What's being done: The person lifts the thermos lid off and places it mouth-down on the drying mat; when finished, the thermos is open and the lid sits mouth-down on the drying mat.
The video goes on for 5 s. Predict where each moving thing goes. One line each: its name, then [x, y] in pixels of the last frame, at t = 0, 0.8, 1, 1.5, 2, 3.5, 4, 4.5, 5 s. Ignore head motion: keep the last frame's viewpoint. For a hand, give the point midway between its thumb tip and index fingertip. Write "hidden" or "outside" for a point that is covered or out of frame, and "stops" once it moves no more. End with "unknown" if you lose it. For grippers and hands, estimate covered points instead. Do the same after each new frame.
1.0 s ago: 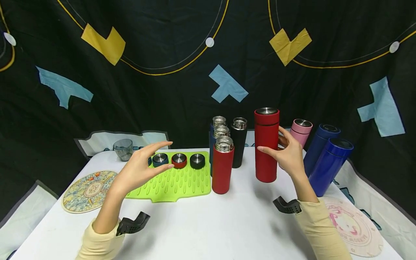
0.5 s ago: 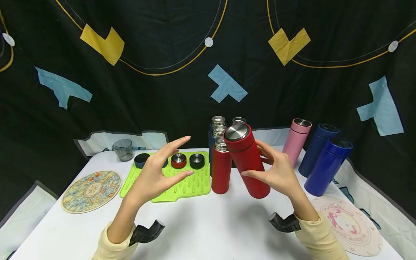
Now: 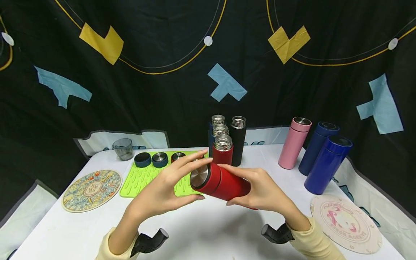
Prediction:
red thermos body: [234, 187] [237, 194] [236, 196] [231, 190] [236, 194] [236, 186] [242, 192] [241, 184] [240, 184]
red thermos lid with steel top: [205, 178] [204, 188] [202, 192] [199, 182] [201, 187] [203, 180] [206, 186] [204, 182] [204, 181]
left hand: [201, 180] [205, 190] [204, 193] [200, 183] [204, 188] [205, 181] [206, 188] [205, 183] [205, 182]
right hand: [219, 185] [218, 190] [217, 193] [213, 190] [215, 190] [219, 186] stops

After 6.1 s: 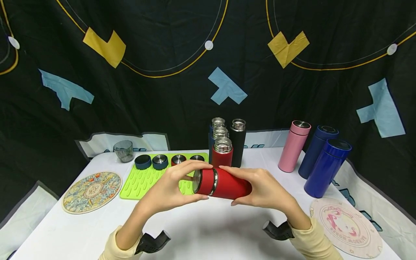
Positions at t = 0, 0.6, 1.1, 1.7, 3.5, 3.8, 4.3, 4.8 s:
red thermos body: [240, 186] [244, 177] [256, 162] [252, 155] [240, 157] stops
red thermos lid with steel top: [203, 181] [193, 171] [179, 162] [153, 169] hidden [135, 178] stops
left hand: [203, 182] [193, 170] [178, 163] [154, 169] unknown
right hand: [222, 186] [229, 173] [244, 151] [246, 145] [235, 148] [236, 153] [247, 158] [280, 145]

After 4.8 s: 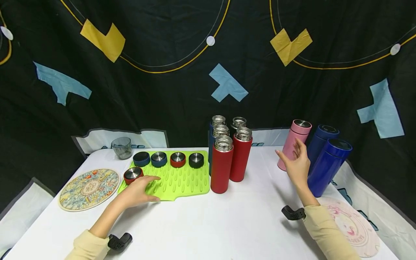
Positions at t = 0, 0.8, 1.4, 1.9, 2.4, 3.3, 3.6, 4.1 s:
right hand: [280, 144] [292, 137] [293, 138] [294, 140] [290, 127] [294, 128] [290, 129] [288, 126]

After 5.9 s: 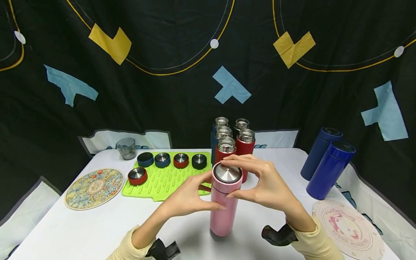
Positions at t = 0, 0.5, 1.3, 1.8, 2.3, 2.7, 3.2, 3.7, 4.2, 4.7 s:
pink thermos body: [224, 209] [216, 195] [218, 189] [227, 189] [228, 183] [227, 180] [228, 178] [230, 183] [228, 176] [232, 181]
pink thermos lid with steel top: [227, 177] [211, 162] [193, 166] [193, 177] [191, 175] [190, 172] [192, 169] [194, 176] [192, 172] [195, 174]
left hand: [220, 190] [209, 178] [196, 172] [190, 177] [188, 176] [188, 171] [189, 168] [192, 179] [189, 166] [194, 176]
right hand: [221, 178] [216, 172] [209, 191] [220, 190] [221, 184] [221, 182] [225, 181] [227, 184] [227, 179] [228, 182]

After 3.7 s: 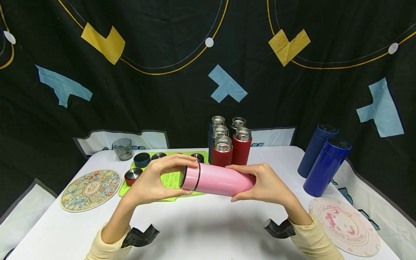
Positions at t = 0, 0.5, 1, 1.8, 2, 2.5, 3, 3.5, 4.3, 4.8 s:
pink thermos body: [227, 182] [224, 176] [228, 180] [225, 173] [226, 174] [228, 176] [227, 171] [226, 170] [231, 161] [244, 158]
pink thermos lid with steel top: [190, 176] [188, 172] [191, 174] [188, 170] [189, 171] [191, 173] [187, 169] [185, 169] [173, 160] [164, 166]
left hand: [188, 179] [185, 167] [190, 176] [187, 167] [188, 168] [188, 173] [184, 166] [182, 163] [170, 156] [164, 162]
right hand: [223, 184] [223, 178] [225, 181] [225, 176] [226, 177] [226, 178] [227, 173] [226, 171] [233, 164] [242, 160]

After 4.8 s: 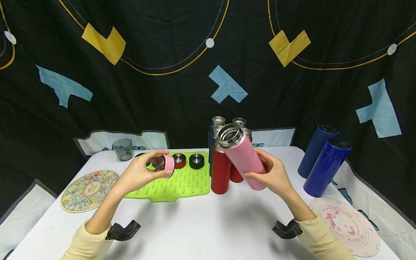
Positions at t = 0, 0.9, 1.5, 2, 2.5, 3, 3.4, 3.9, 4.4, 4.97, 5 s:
pink thermos body: [244, 158] [248, 168] [246, 169] stops
pink thermos lid with steel top: [165, 166] [160, 168] [159, 171] [157, 174] stops
left hand: [165, 163] [159, 167] [159, 170] [157, 173] [157, 172] [152, 176] [149, 192] [149, 200] stops
right hand: [242, 161] [242, 170] [241, 171] [239, 171] [238, 171] [242, 174] [256, 177] [297, 173] [336, 162] [323, 164] [323, 164]

